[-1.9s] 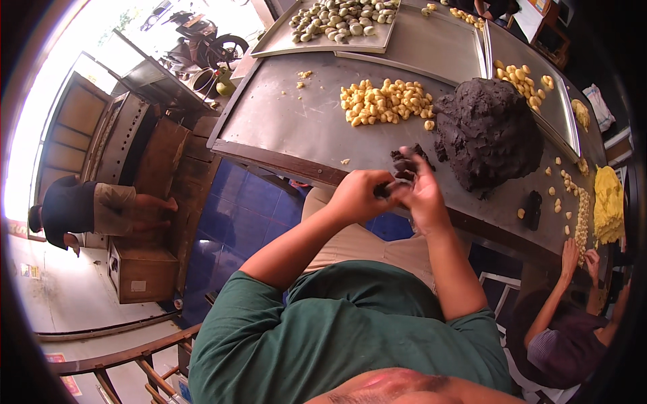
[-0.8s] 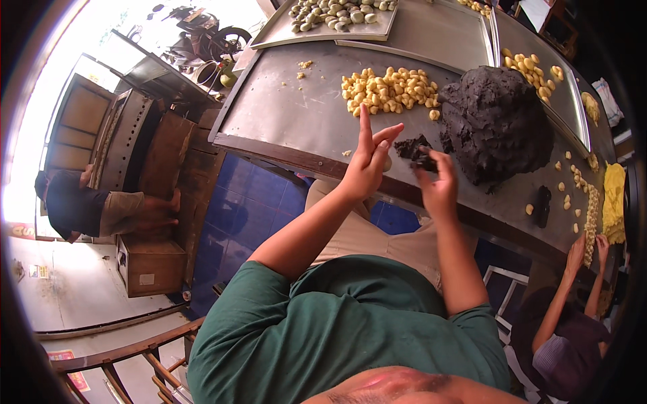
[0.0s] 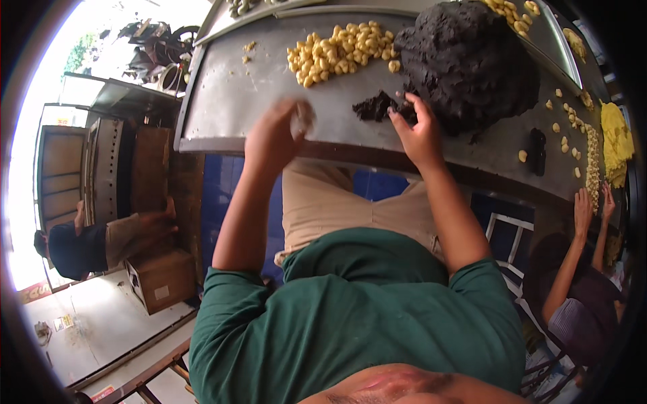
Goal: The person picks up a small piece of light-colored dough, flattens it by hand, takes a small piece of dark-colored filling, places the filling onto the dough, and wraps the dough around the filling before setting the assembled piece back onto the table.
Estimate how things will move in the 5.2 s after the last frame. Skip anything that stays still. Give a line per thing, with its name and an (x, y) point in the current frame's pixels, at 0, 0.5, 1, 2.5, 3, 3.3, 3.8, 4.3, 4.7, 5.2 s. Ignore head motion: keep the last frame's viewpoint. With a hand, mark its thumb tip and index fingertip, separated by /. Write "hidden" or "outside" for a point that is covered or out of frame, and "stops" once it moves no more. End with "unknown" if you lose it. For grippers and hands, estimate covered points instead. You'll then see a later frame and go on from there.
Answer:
small light yellow dough piece: hidden (285, 70) (297, 114) (295, 113) (295, 112) (298, 107) stops
small clump of dark filling: (375, 107) (375, 107) (362, 110) (381, 113) stops
left hand: (304, 126)/(299, 103) (291, 71)/(280, 64) (302, 112)/(292, 103) (303, 114)/(297, 106) (300, 115)/(295, 105) (303, 109)/(298, 99) (302, 108)/(296, 97) (303, 110)/(294, 96) (304, 112)/(297, 98) (303, 111)/(298, 100)
right hand: (391, 113)/(402, 96) (388, 109)/(399, 91) (377, 100)/(371, 86) (392, 116)/(390, 113) (403, 118)/(401, 103) (417, 135)/(416, 120) (397, 139)/(395, 125) (408, 130)/(407, 111) stops

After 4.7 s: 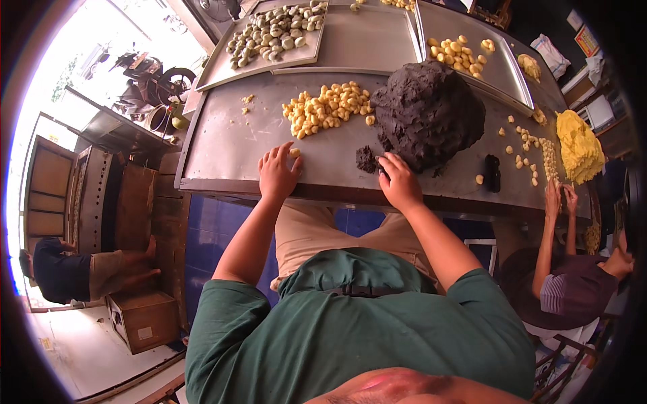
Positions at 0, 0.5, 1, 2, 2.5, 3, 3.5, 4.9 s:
left hand: (298, 159)/(292, 147) (297, 158)/(293, 149) (300, 161)/(298, 152) (300, 164)/(300, 154) (299, 163)/(297, 154) (300, 163)/(300, 153) (301, 163)/(295, 155) (308, 115)/(304, 120)

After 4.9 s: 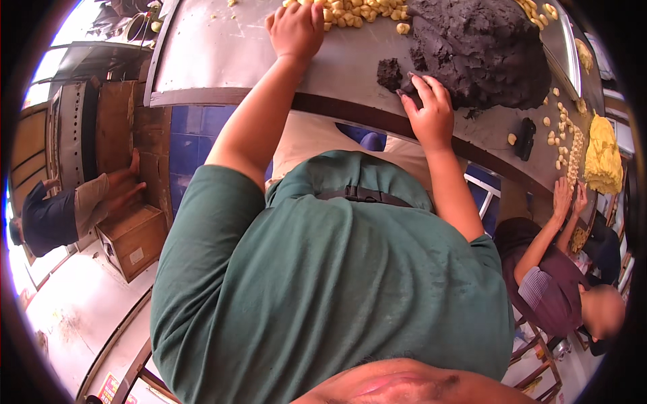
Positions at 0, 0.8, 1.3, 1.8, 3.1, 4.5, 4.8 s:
small light yellow dough piece: hidden (319, 64) (340, 96) (355, 105) (355, 85) hidden hidden
small portion of dark filling: hidden (404, 84) (351, 96) (360, 106) (360, 83) hidden hidden
left hand: (321, 7)/(314, 13) (310, 57)/(312, 59) (354, 104)/(350, 93) (366, 123)/(368, 99) (393, 88)/(388, 73) (308, 56)/(303, 20) (302, 55)/(306, 19)
right hand: (405, 99)/(414, 77) (402, 95)/(408, 80) (365, 115)/(363, 97) (370, 121)/(361, 107) (409, 63)/(399, 46) (391, 88)/(382, 76) (402, 56)/(395, 39)

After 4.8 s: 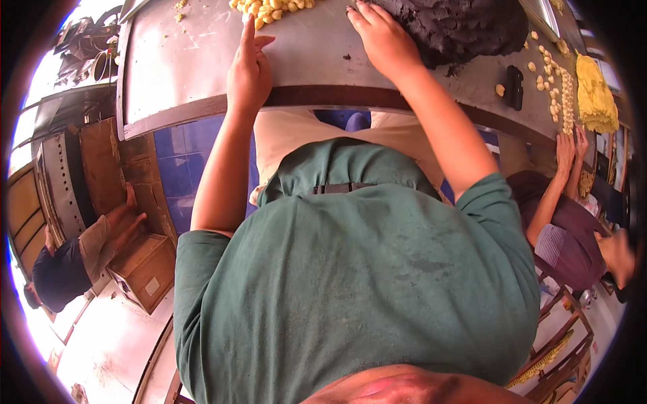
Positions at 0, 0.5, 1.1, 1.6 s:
left hand: (257, 53)/(251, 17) (255, 58)/(264, 31) (252, 58)/(263, 32) (248, 64)/(258, 39)
right hand: (361, 28)/(349, 13) (338, 67)/(325, 59) (390, 64)/(380, 44) (415, 91)/(415, 77)

